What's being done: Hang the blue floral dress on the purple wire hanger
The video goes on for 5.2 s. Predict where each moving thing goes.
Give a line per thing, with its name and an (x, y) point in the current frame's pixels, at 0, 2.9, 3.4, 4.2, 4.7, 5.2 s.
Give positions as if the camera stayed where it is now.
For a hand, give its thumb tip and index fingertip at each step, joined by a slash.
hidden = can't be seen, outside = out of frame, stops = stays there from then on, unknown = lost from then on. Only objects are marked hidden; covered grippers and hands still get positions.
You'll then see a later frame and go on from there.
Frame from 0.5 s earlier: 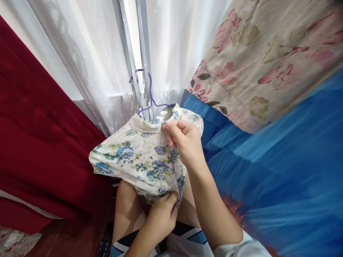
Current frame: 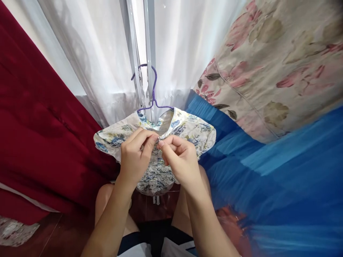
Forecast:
blue floral dress: (154, 151) (170, 249) (175, 213) (161, 223) (151, 176) (148, 166)
left hand: (155, 136)/(158, 138) (153, 216)/(166, 211) (153, 196)/(154, 205) (143, 215)/(144, 217) (101, 165)/(105, 157) (120, 120)/(126, 117)

